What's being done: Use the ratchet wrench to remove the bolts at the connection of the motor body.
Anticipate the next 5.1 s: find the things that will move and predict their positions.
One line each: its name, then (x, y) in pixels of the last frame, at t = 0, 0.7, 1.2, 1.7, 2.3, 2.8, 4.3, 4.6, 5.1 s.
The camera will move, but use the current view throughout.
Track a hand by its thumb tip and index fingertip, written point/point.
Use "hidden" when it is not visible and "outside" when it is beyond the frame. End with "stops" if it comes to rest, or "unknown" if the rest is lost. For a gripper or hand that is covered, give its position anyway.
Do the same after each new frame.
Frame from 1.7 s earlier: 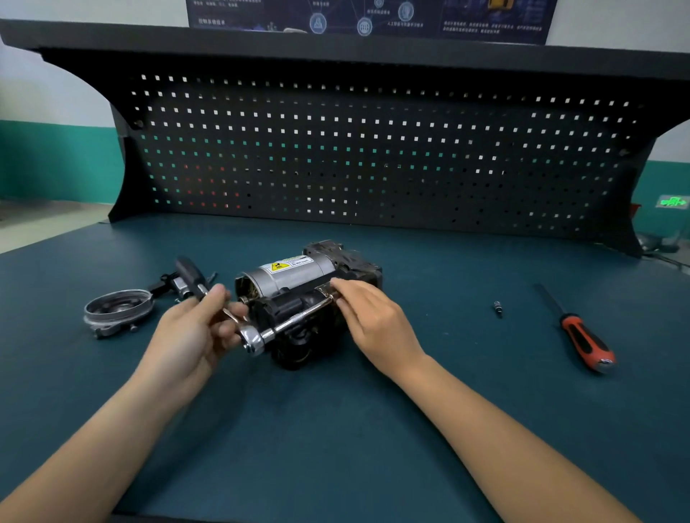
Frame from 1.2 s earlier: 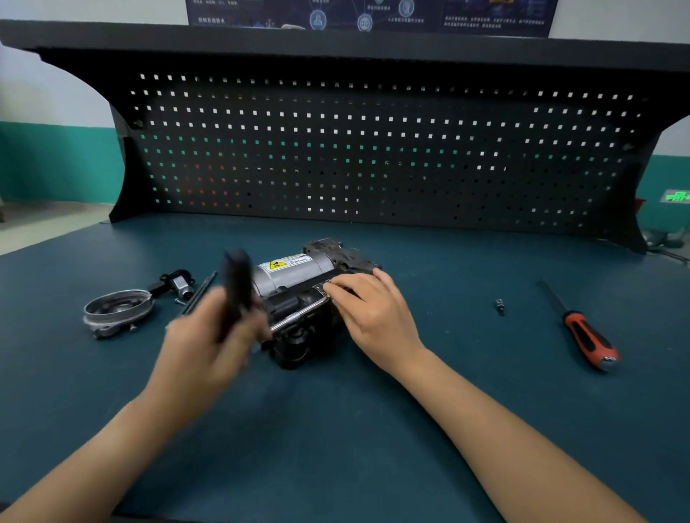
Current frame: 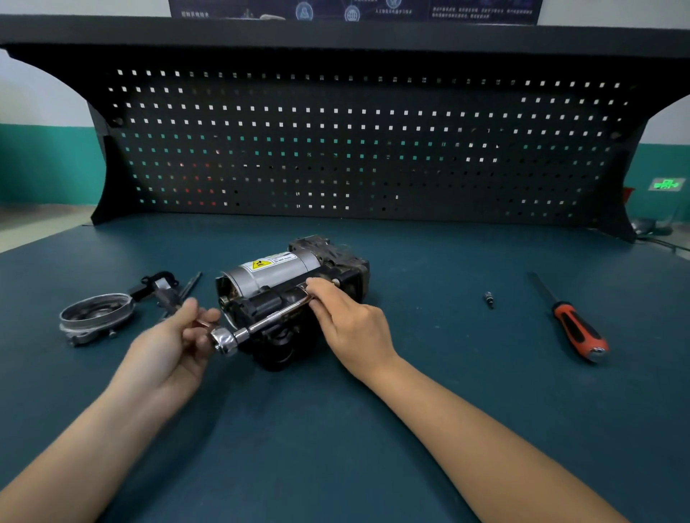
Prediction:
ratchet wrench with black handle and extension bar: (207, 326) (208, 331) (241, 346) (205, 314) (202, 302) (246, 333) (204, 313) (245, 370) (202, 314)
left hand: (192, 294)/(200, 305) (192, 297)/(200, 308) (263, 351)/(269, 348) (202, 271)/(207, 284) (196, 266)/(203, 276) (272, 325)/(273, 312) (195, 274)/(204, 286) (258, 372)/(263, 372) (193, 274)/(201, 290)
right hand: (317, 296)/(312, 284) (311, 301)/(301, 277) (320, 303)/(304, 275) (314, 299)/(309, 288) (311, 296)/(303, 266) (314, 296)/(310, 282) (301, 299)/(302, 287) (302, 300)/(301, 287) (303, 299)/(306, 289)

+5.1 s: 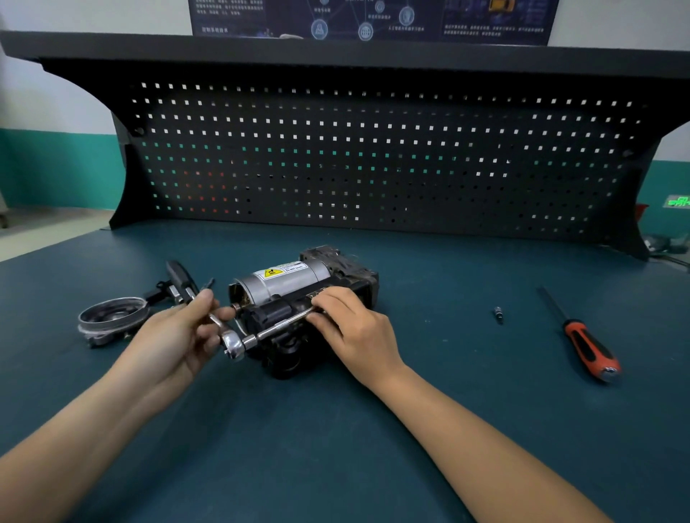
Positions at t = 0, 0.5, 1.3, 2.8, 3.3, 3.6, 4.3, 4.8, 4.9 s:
ratchet wrench with black handle and extension bar: (216, 320) (227, 314) (255, 357) (246, 328) (214, 325) (227, 311) (216, 328) (201, 334) (175, 344)
left hand: (208, 280)/(216, 297) (242, 285)/(254, 304) (271, 361)/(274, 362) (258, 337)/(262, 345) (206, 294)/(211, 305) (251, 312)/(256, 325) (210, 288)/(217, 308) (223, 323)/(223, 339) (184, 304)/(186, 321)
right hand: (314, 308)/(317, 299) (314, 307)/(316, 292) (310, 312)/(316, 296) (318, 306)/(317, 301) (306, 309)/(310, 302) (307, 309)/(309, 302) (295, 318)/(302, 307) (323, 319)/(327, 286) (347, 311)/(347, 278)

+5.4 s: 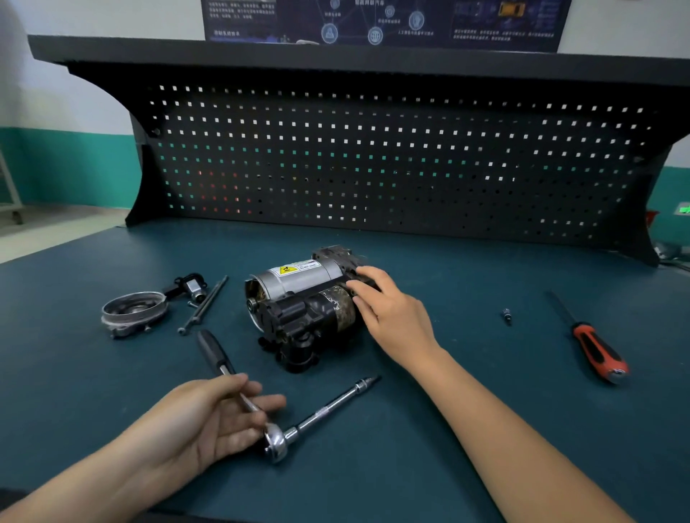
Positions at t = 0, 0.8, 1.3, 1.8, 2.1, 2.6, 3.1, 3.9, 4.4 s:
ratchet wrench with black handle and extension bar: (253, 410) (245, 389) (217, 324) (233, 313) (243, 303) (234, 309) (250, 314) (236, 306) (230, 306)
left hand: (252, 375)/(261, 391) (231, 351)/(241, 379) (201, 291)/(224, 320) (238, 288)/(243, 309) (249, 286)/(246, 304) (237, 288)/(243, 312) (262, 323)/(258, 320) (253, 305)/(255, 315) (247, 307)/(251, 314)
right hand: (356, 298)/(350, 286) (391, 265)/(386, 253) (317, 317)/(313, 302) (328, 308)/(325, 301) (331, 310)/(331, 301) (338, 306)/(330, 297) (333, 302)/(326, 295) (294, 318)/(305, 313) (322, 308)/(330, 301)

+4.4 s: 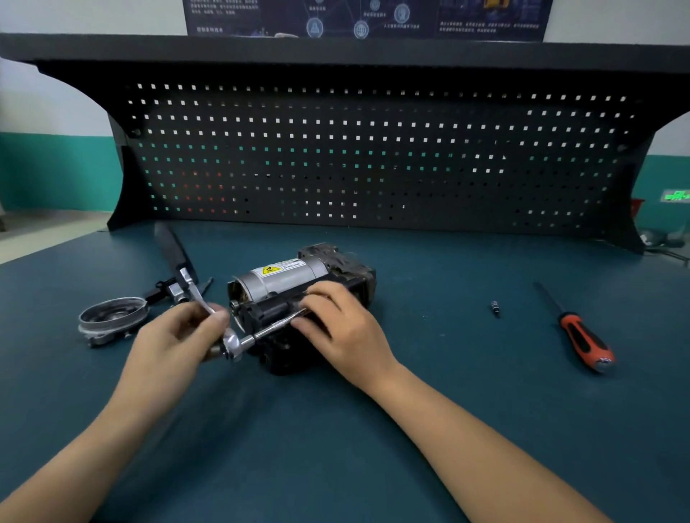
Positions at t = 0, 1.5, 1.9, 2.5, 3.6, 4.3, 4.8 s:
ratchet wrench with black handle and extension bar: (208, 310) (233, 335) (207, 313) (233, 338) (238, 344) (204, 297) (241, 380)
left hand: (227, 310)/(231, 317) (251, 338)/(263, 335) (222, 314)/(227, 306) (243, 336)/(254, 336) (238, 347)/(250, 345) (213, 298)/(223, 295) (247, 364)/(254, 357)
right hand: (306, 308)/(314, 300) (309, 301)/(314, 297) (312, 303)/(310, 287) (269, 371)/(290, 307) (316, 303)/(312, 295) (311, 299)/(311, 293) (310, 299)/(308, 293)

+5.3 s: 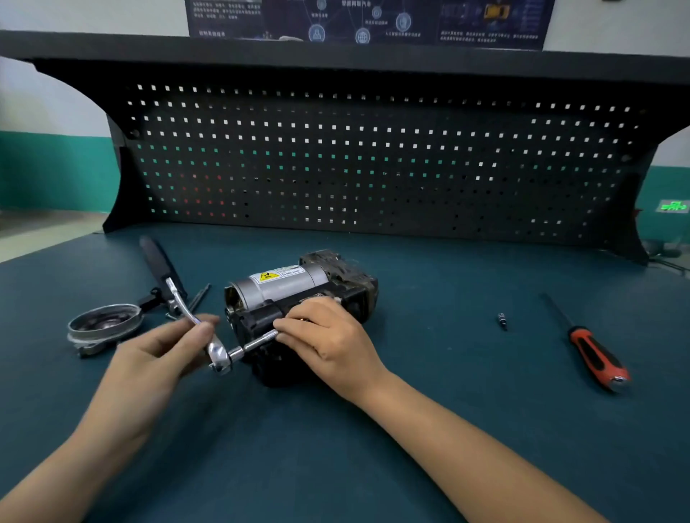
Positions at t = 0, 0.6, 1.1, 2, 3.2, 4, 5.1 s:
left hand: (209, 322)/(224, 312) (205, 319)/(215, 308) (216, 322)/(212, 314) (208, 317)/(206, 315) (209, 315)/(211, 315) (209, 316)/(213, 326) (219, 316)/(214, 320)
right hand: (283, 324)/(282, 316) (291, 322)/(294, 311) (291, 321)/(295, 310) (295, 317)/(297, 315) (292, 320)/(295, 311) stops

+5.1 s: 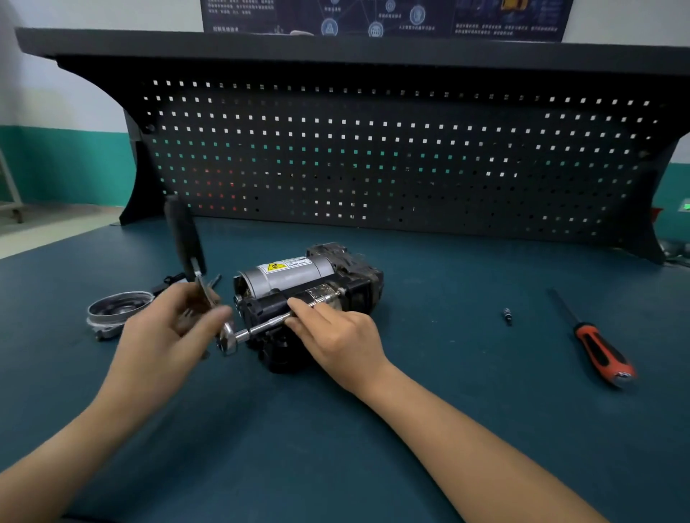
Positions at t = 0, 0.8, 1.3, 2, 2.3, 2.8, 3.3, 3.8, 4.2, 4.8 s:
ratchet wrench with black handle and extension bar: (211, 304) (212, 329) (225, 317) (234, 334) (209, 318) (241, 332) (207, 305) (220, 320) (207, 296) (224, 295)
left hand: (227, 302)/(223, 305) (221, 312)/(223, 320) (246, 316)/(234, 324) (246, 324)/(239, 327) (217, 300)/(222, 313) (242, 329)/(239, 320) (222, 300)/(223, 307) (238, 320)/(227, 321) (216, 278)/(217, 292) (242, 297)/(229, 298)
right hand: (293, 310)/(296, 302) (293, 313)/(296, 302) (293, 307)/(297, 307) (304, 303)/(305, 299) (301, 307)/(307, 302) (303, 293)/(310, 307) (272, 363)/(296, 304) (270, 351)/(281, 302) (310, 302)/(311, 295) (301, 294)/(311, 299)

